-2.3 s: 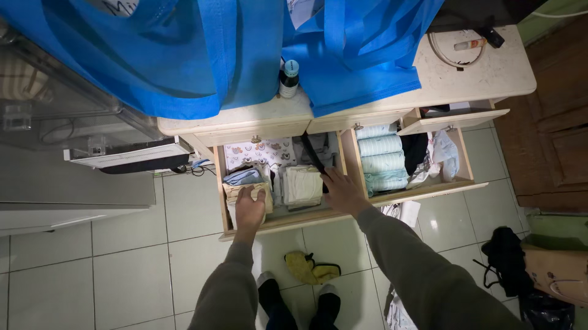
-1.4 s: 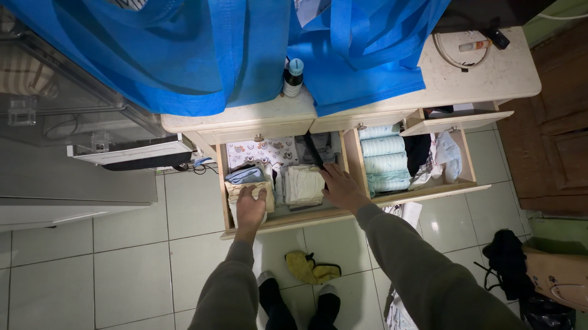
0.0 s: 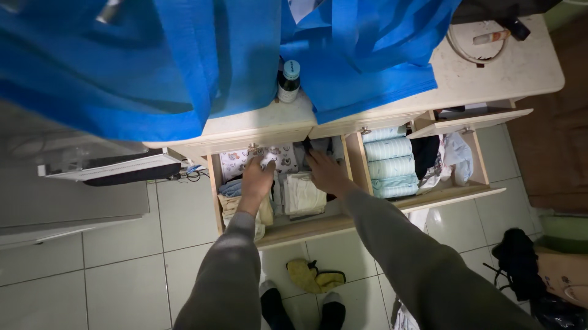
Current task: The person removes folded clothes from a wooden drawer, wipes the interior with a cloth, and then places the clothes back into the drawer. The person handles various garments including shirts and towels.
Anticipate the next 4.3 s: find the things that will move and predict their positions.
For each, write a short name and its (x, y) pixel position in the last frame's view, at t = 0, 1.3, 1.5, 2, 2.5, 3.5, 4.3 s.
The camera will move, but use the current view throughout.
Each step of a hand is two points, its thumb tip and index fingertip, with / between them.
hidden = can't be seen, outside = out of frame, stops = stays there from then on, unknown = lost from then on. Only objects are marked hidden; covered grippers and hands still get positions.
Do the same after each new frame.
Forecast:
black fabric item: (309, 148) (326, 138) (300, 135) (267, 161) (259, 146) hidden hidden
small cream wooden drawer: (253, 142) (257, 167) (259, 168) (252, 175) (252, 173) (259, 142) (259, 142)
left hand: (272, 163)/(262, 157) (264, 188)/(266, 189) (265, 190)/(268, 193) (267, 192)/(273, 196) (263, 195)/(267, 195) (242, 211)/(227, 206) (258, 218)/(243, 203)
right hand: (311, 174)/(308, 155) (342, 122)/(343, 115) (311, 119)/(310, 111) (289, 192)/(277, 166) (285, 154)/(282, 153) (278, 191)/(281, 196) (277, 179)/(273, 190)

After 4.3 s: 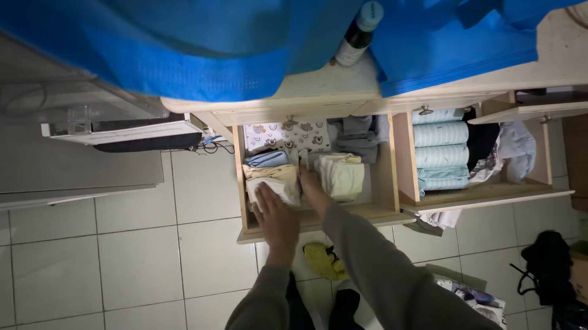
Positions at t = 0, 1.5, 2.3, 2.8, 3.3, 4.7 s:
stack of folded blue, peach and white clothes: (272, 177) (475, 248) (395, 226) (398, 227) (409, 229) (392, 229)
stack of folded cream clothes: (340, 176) (340, 176) (340, 176) (340, 176) (340, 176) (359, 168)
left hand: (283, 204)/(267, 185) (485, 297)/(492, 267) (403, 245)/(402, 229) (396, 251)/(396, 232) (397, 249)/(395, 230) (333, 151)/(347, 152)
right hand: (303, 159)/(297, 171) (441, 249)/(424, 234) (394, 226)/(386, 223) (406, 230)/(410, 230) (416, 244)/(430, 233) (374, 176)/(383, 153)

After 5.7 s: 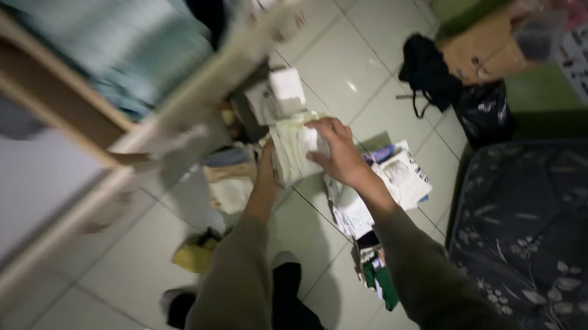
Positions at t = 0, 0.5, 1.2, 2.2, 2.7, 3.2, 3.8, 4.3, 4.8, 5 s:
stack of folded cream clothes: (297, 148) (285, 153) (295, 138) stops
gray garment: outside outside outside outside outside outside (339, 198) (317, 177) (301, 199) (301, 199)
white patterned folded cloth: outside outside outside outside outside (50, 75) (320, 175) (296, 172) stops
yellow and gray cleaning cloth: (197, 252) (197, 252) (197, 252) (197, 252) (197, 252) (197, 252) (197, 252) (197, 252) (227, 227) (214, 230)
left hand: (269, 139)/(283, 135) (266, 151)/(275, 148) (232, 139)/(234, 126) outside outside (75, 198)/(96, 129) (336, 189)/(336, 189) (270, 217)/(265, 218) (218, 195)/(214, 193) (210, 192)/(207, 187)
right hand: (309, 156)/(306, 125) (293, 161)/(288, 141) (263, 127)/(262, 121) outside outside (173, 198)/(186, 120) (328, 218)/(348, 196) (302, 205)/(314, 182) (250, 210)/(248, 205) (240, 212)/(235, 209)

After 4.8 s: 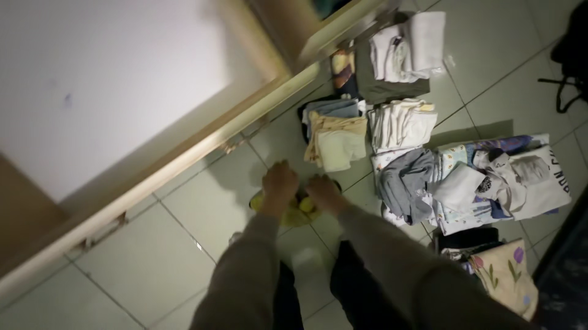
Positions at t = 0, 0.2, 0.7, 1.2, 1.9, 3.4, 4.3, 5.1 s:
yellow and gray cleaning cloth: (296, 206) (287, 204) (267, 198) hidden outside outside (46, 17) outside
left hand: (291, 172)/(286, 169) (286, 165)/(284, 160) (268, 231)/(264, 211) outside outside outside outside outside
right hand: (313, 198)/(311, 192) (304, 196)/(300, 192) (305, 200)/(291, 193) outside outside (3, 109)/outside (92, 34)/(52, 5) outside

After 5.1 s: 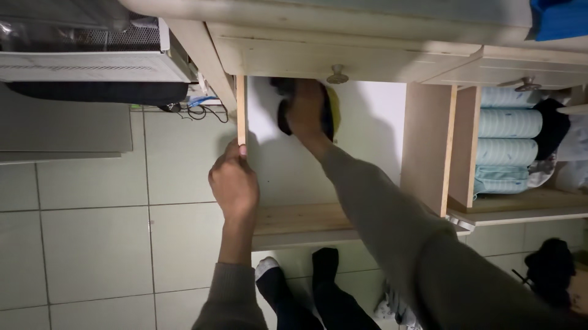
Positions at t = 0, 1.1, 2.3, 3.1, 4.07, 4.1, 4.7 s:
yellow and gray cleaning cloth: (306, 107) (279, 102) (279, 114) (347, 117) (377, 118) (372, 118) (289, 151)
right hand: (293, 97)/(295, 71) (264, 96)/(264, 71) (281, 115)/(278, 95) (341, 105)/(352, 78) (355, 121)/(369, 93) (352, 121)/(366, 91) (294, 167)/(262, 159)

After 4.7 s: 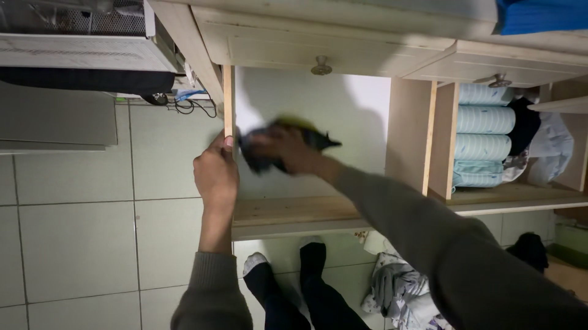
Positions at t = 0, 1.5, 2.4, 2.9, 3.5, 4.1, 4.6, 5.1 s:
yellow and gray cleaning cloth: (283, 145) (337, 94) (356, 157) (354, 117) (280, 172) (331, 193) (285, 153) (280, 175)
right hand: (287, 160)/(256, 153) (328, 101)/(311, 82) (337, 160)/(338, 147) (355, 128)/(354, 102) (280, 181)/(264, 177) (333, 198)/(323, 189) (284, 167)/(263, 152) (286, 209)/(248, 200)

